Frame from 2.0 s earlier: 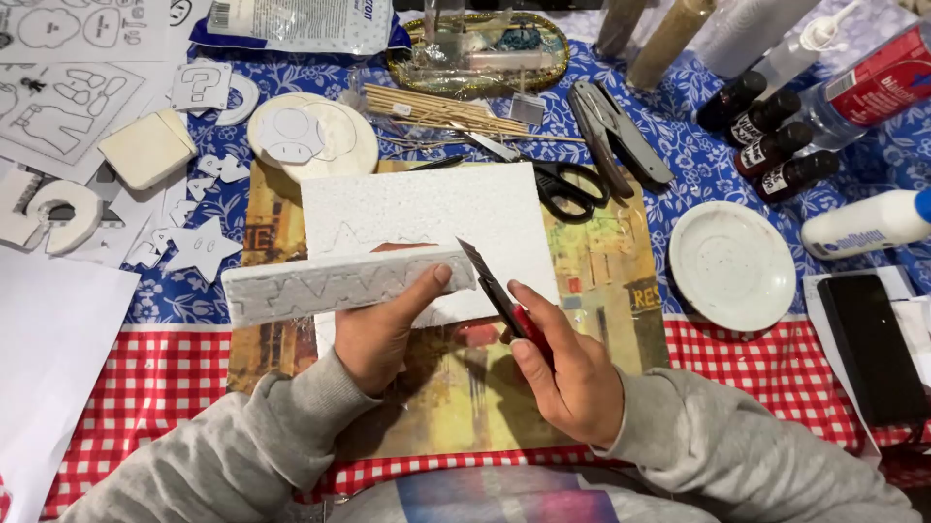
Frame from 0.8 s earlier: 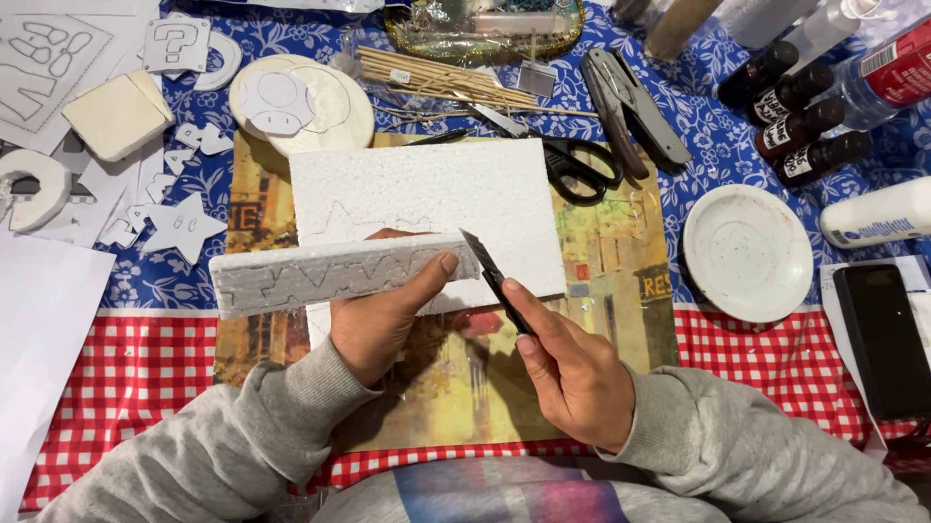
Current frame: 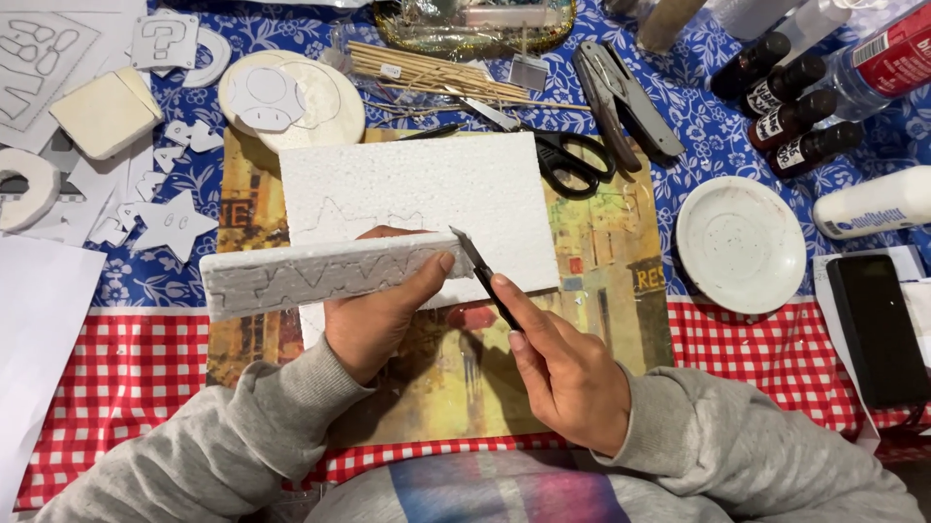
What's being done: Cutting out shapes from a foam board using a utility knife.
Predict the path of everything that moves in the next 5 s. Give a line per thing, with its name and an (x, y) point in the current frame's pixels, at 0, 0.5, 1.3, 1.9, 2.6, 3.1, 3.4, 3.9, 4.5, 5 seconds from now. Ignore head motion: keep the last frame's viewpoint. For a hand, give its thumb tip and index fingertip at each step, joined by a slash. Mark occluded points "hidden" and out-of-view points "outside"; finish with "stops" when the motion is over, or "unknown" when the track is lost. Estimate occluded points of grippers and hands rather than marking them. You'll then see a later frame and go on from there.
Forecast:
foam strip with traced letters: (335, 273) (336, 269) (324, 266) (335, 276) (337, 275) (325, 272) (329, 279) (347, 264) (344, 263) (356, 264)
red and black utility knife: (505, 307) (505, 310) (501, 315) (501, 316) (499, 318) (496, 317) (495, 314) (536, 288) (554, 324) (571, 306)
small foam offcut: hidden hidden hidden hidden hidden hidden (482, 260) (542, 217) (547, 237) (540, 283)
left hand: (443, 266)/(433, 253) (442, 266)/(435, 250) (444, 265)/(432, 252) (450, 274)/(434, 254) (449, 272)/(435, 252) (446, 271)/(431, 253) (448, 273)/(432, 252) (450, 280)/(459, 252) (452, 290)/(463, 261) (459, 277)/(466, 249)
right hand: (514, 339)/(501, 278) (512, 344)/(497, 280) (513, 351)/(498, 286) (512, 350)/(498, 285) (509, 349)/(492, 280) (508, 352)/(490, 283) (509, 346)/(488, 278) (523, 309)/(519, 306) (527, 300)/(503, 258) (525, 301)/(526, 297)

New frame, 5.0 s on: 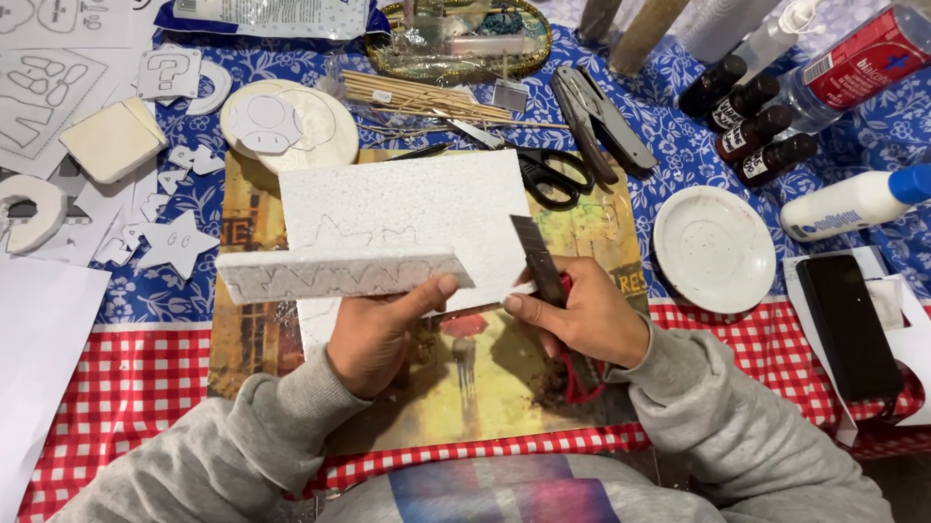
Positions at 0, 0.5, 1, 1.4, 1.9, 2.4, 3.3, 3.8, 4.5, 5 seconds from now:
foam strip with traced letters: (343, 273) (378, 284) (411, 289) (407, 358) (425, 354) (425, 359) (421, 366) (422, 359) (437, 370) (450, 371)
red and black utility knife: (556, 308) (561, 302) (578, 281) (543, 290) (514, 296) (509, 298) (502, 301) (535, 283) (553, 300) (539, 319)
left hand: (445, 283)/(452, 256) (458, 309)/(469, 291) (485, 500)/(493, 415) (487, 320)/(483, 278) (470, 292)/(466, 274) (474, 289)/(473, 277) (477, 292)/(472, 283) (468, 283)/(465, 273) (467, 276)/(479, 266) (483, 297)/(480, 269)
right hand: (511, 305)/(513, 301) (514, 300)/(499, 261) (532, 288)/(530, 277) (503, 304)/(501, 294) (516, 311)/(520, 308) (512, 322)/(510, 297) (506, 328)/(513, 311) (520, 299)/(526, 295) (508, 286)/(498, 241) (492, 324)/(491, 314)

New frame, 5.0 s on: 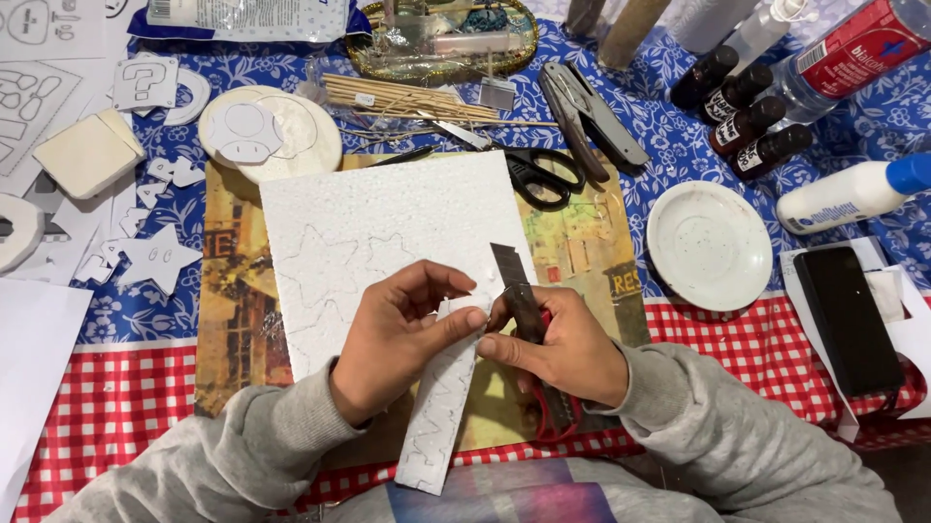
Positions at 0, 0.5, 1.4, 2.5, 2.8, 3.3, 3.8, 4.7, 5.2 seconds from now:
foam strip with traced letters: (444, 394) (434, 360) (420, 389) (420, 394) (422, 395) (421, 396) (420, 397) (417, 384) (445, 395)
red and black utility knife: (534, 338) (555, 332) (541, 336) (532, 330) (532, 332) (533, 332) (534, 330) (545, 316) (528, 329)
left hand: (476, 318)/(473, 288) (464, 305)/(460, 285) (470, 326)/(484, 307) (477, 324)/(496, 322) (478, 327)/(498, 325) (476, 328)/(496, 329) (476, 331)/(493, 329) (460, 311)/(478, 308) (476, 316)/(490, 305)
right hand: (486, 345)/(485, 334) (548, 283)/(535, 301) (550, 354)/(528, 327) (542, 337)/(529, 325) (538, 342)/(525, 324) (540, 341)/(526, 323) (540, 339)/(528, 323) (555, 326)/(545, 309) (540, 345)/(521, 319)

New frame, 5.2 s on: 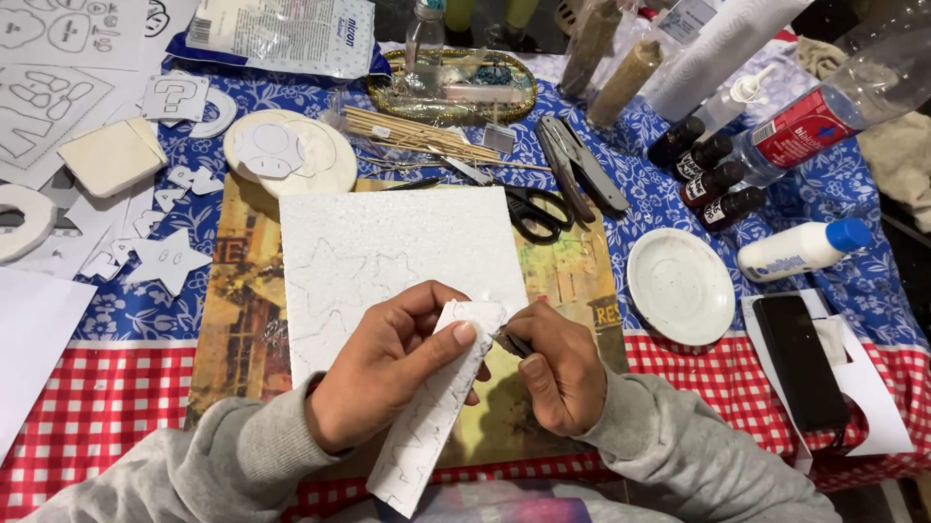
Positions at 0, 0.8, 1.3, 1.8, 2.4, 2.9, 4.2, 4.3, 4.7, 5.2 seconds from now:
foam strip with traced letters: (433, 407) (433, 413) (430, 413) (438, 417) (444, 394) stops
red and black utility knife: (516, 344) (515, 340) (515, 341) (513, 336) (567, 332) (558, 329) (544, 337) stops
left hand: (468, 329)/(481, 320) (464, 331)/(483, 322) (464, 331)/(482, 325) (468, 337)/(487, 327) (477, 346)/(481, 329) (483, 351)/(484, 335) (484, 342)/(483, 328) stops
right hand: (528, 359)/(508, 336) (523, 353)/(506, 331) (522, 351)/(508, 331) (519, 347)/(509, 327) (510, 351)/(508, 340) (512, 347)/(509, 343) (504, 343)/(494, 341) (505, 345)/(497, 342) (513, 347)/(509, 343) (507, 340)/(495, 327)

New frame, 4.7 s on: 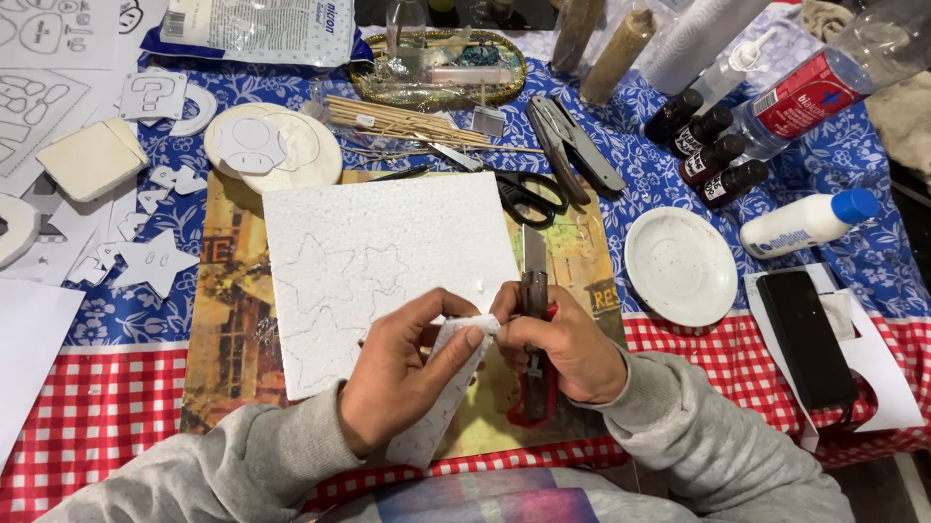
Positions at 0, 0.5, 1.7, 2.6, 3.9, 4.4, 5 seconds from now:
foam strip with traced letters: (442, 391) (441, 389) (435, 391) (413, 363) (497, 407) (509, 412) (511, 413)
red and black utility knife: (534, 325) (540, 328) (542, 320) (552, 317) (519, 364) (500, 364) (497, 362)
left hand: (477, 335)/(477, 322) (475, 330)/(474, 314) (469, 327)/(476, 301) (440, 283)/(441, 264) (474, 411)/(470, 366) (486, 411)/(476, 364) (486, 411)/(477, 365)
right hand: (507, 335)/(503, 331) (501, 328)/(489, 316) (501, 317)/(498, 323) (544, 278)/(512, 294) (529, 380)/(508, 335) (520, 392)/(489, 337) (518, 392)/(486, 338)

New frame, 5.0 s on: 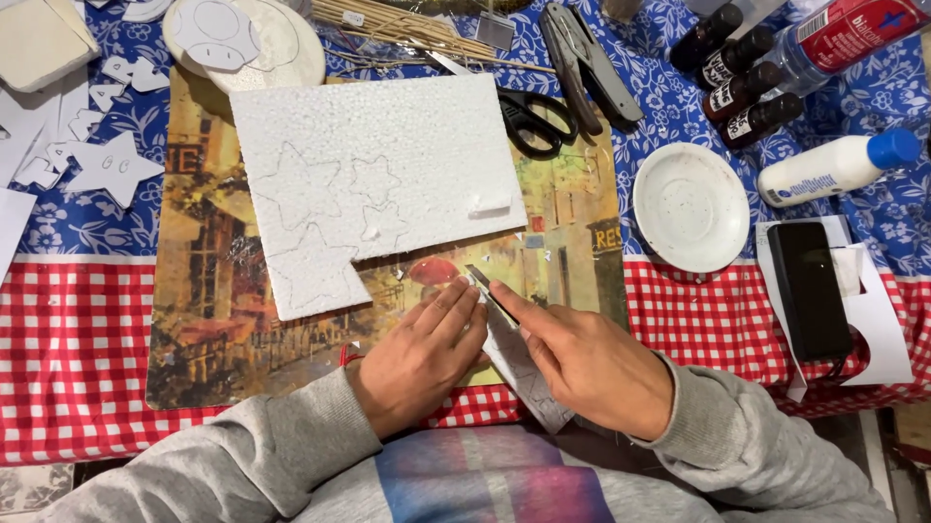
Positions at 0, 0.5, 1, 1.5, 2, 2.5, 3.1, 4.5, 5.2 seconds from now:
foam strip with traced letters: (514, 359) (515, 359) (519, 359) (509, 347) (501, 302) (512, 311) (490, 271) (505, 307) (467, 299)
red and black utility knife: (505, 305) (499, 301) (518, 315) (556, 275) (635, 261) (589, 284) (583, 283) (575, 305) (521, 270)
foam sheet with traced stars: (377, 177) (377, 177) (377, 177) (377, 177) (377, 177) (377, 177) (377, 177) (377, 177) (399, 164)
left hand: (487, 355)/(480, 306) (488, 358)/(481, 308) (488, 355)/(481, 308) (478, 333)/(471, 269) (450, 313)/(453, 260) (476, 325)/(507, 205) (485, 259)/(476, 240) (514, 286)/(499, 203) (347, 204)/(253, 119)
right hand: (525, 339)/(495, 278) (522, 340)/(491, 277) (546, 345)/(508, 286) (535, 305)/(545, 287) (602, 277)/(605, 257) (561, 342)/(561, 295) (567, 307)/(554, 292) (561, 320)/(569, 255) (476, 285)/(504, 270)

